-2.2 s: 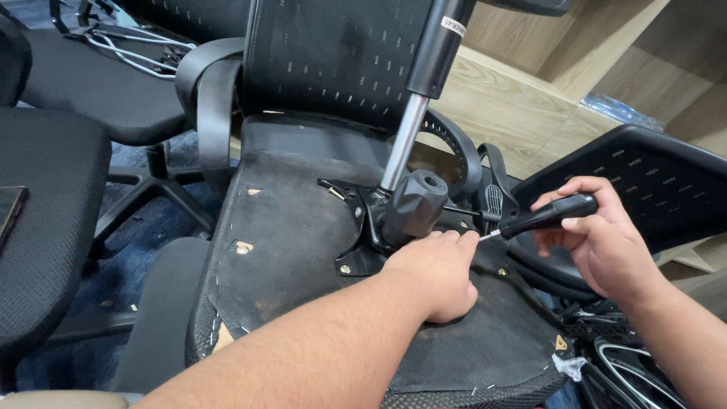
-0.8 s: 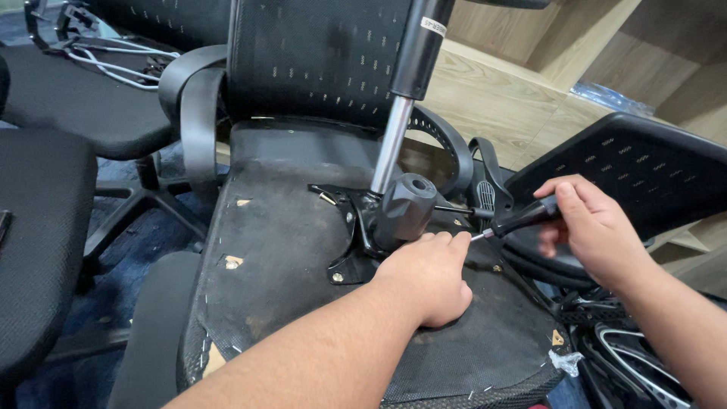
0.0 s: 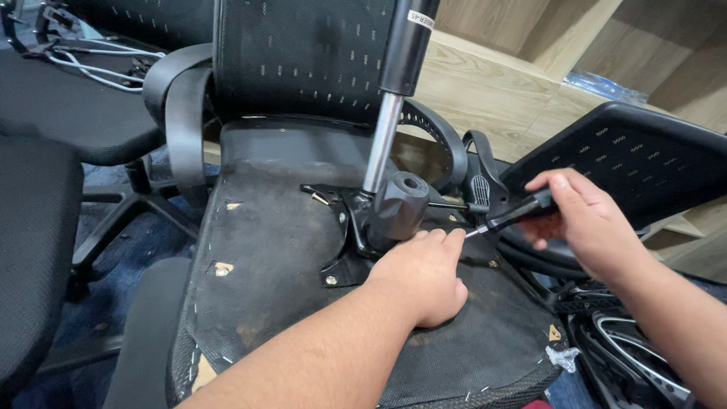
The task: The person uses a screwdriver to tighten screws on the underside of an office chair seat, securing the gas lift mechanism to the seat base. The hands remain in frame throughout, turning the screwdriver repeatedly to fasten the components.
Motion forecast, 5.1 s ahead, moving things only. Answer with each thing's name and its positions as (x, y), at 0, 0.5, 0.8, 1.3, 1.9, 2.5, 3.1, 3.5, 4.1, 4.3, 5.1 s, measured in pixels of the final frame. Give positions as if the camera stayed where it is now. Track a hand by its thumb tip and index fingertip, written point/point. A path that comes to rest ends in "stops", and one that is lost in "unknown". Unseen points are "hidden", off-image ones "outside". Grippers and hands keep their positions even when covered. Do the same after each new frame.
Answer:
right hand: (554, 179)/(530, 188) (544, 190)/(527, 197) (548, 192)/(538, 190) (540, 183)/(528, 190) (557, 205)/(551, 180) (549, 190)/(532, 186) (551, 193)/(538, 178) (552, 194)/(547, 167) (550, 204)/(539, 180) (541, 187)/(534, 185) (549, 188)/(530, 173)

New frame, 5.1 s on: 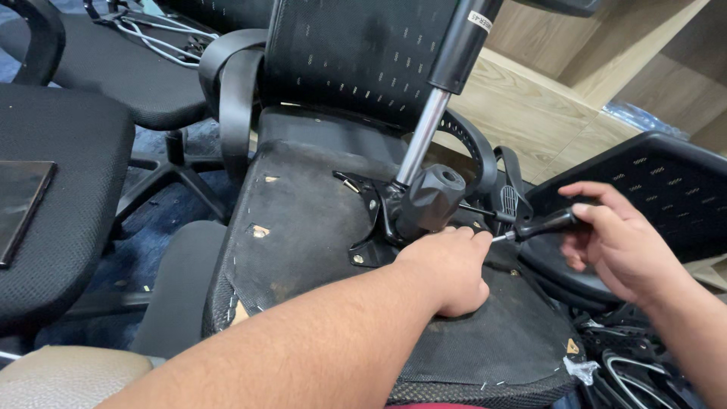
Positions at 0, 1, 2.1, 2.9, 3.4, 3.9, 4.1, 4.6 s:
left hand: (478, 283)/(478, 247) (478, 285)/(476, 248) (474, 279)/(476, 243) (475, 280)/(475, 240) (473, 280)/(476, 236) (471, 278)/(474, 232) (470, 278)/(474, 236) (473, 278)/(475, 229)
right hand: (576, 204)/(558, 188) (608, 189)/(564, 202) (578, 214)/(569, 201) (582, 202)/(562, 209) (574, 207)/(562, 203) (574, 217)/(563, 201) (570, 200)/(547, 208) (570, 204)/(560, 200)

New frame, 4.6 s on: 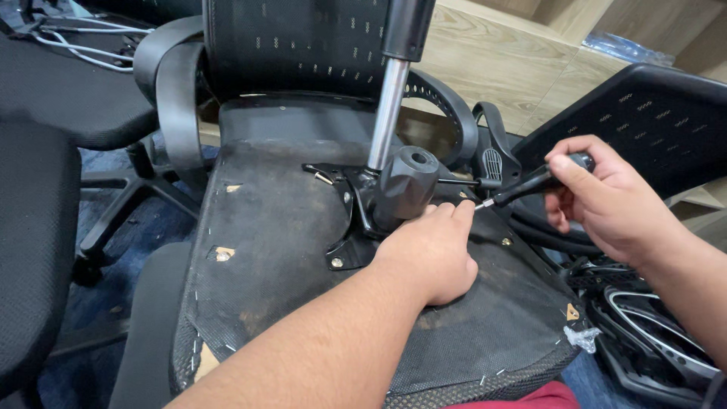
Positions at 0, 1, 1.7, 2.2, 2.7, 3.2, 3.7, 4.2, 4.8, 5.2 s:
left hand: (465, 258)/(461, 204) (465, 259)/(462, 211) (464, 260)/(460, 221) stops
right hand: (558, 162)/(548, 159) (569, 182)/(558, 161) (558, 159)/(547, 163) (559, 169)/(546, 165) (565, 167)/(556, 151) (569, 184)/(562, 153) (578, 184)/(563, 153) (577, 174)/(563, 156) (567, 153)/(547, 167) (567, 171)/(553, 161)

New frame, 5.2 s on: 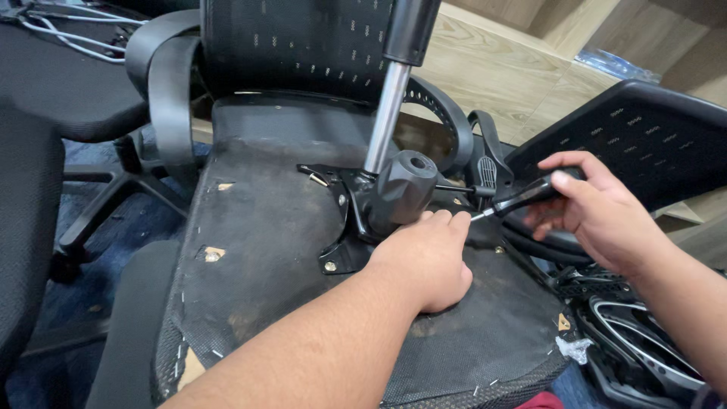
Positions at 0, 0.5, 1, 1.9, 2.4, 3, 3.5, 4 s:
right hand: (562, 181)/(548, 170) (560, 165)/(542, 174) (564, 176)/(552, 166) (562, 171)/(546, 159) (563, 195)/(562, 161) (577, 178)/(555, 166) (569, 171)/(540, 179) (543, 185)/(531, 181)

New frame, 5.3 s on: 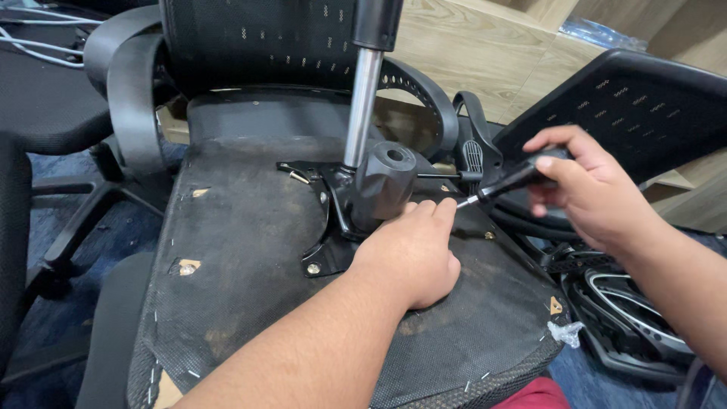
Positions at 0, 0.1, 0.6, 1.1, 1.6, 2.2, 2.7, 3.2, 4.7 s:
right hand: (540, 159)/(527, 146) (553, 175)/(543, 147) (551, 144)/(527, 151) (542, 153)/(524, 156) (541, 158)/(530, 147) (556, 148)/(536, 153) (537, 152)/(516, 167) (542, 159)/(534, 150) (549, 159)/(533, 151)

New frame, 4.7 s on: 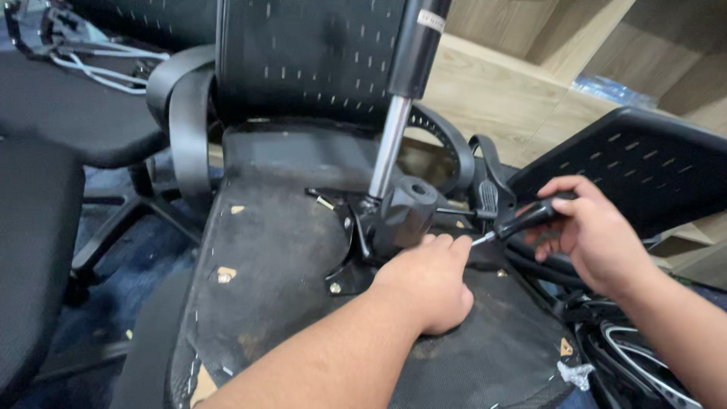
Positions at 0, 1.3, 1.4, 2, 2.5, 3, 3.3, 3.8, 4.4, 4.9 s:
right hand: (563, 203)/(548, 195) (567, 184)/(534, 200) (553, 204)/(539, 197) (570, 209)/(559, 191) (568, 214)/(555, 194) (569, 214)/(556, 203) (565, 205)/(555, 188) (570, 206)/(553, 188) (562, 182)/(537, 195) (548, 198)/(537, 201)

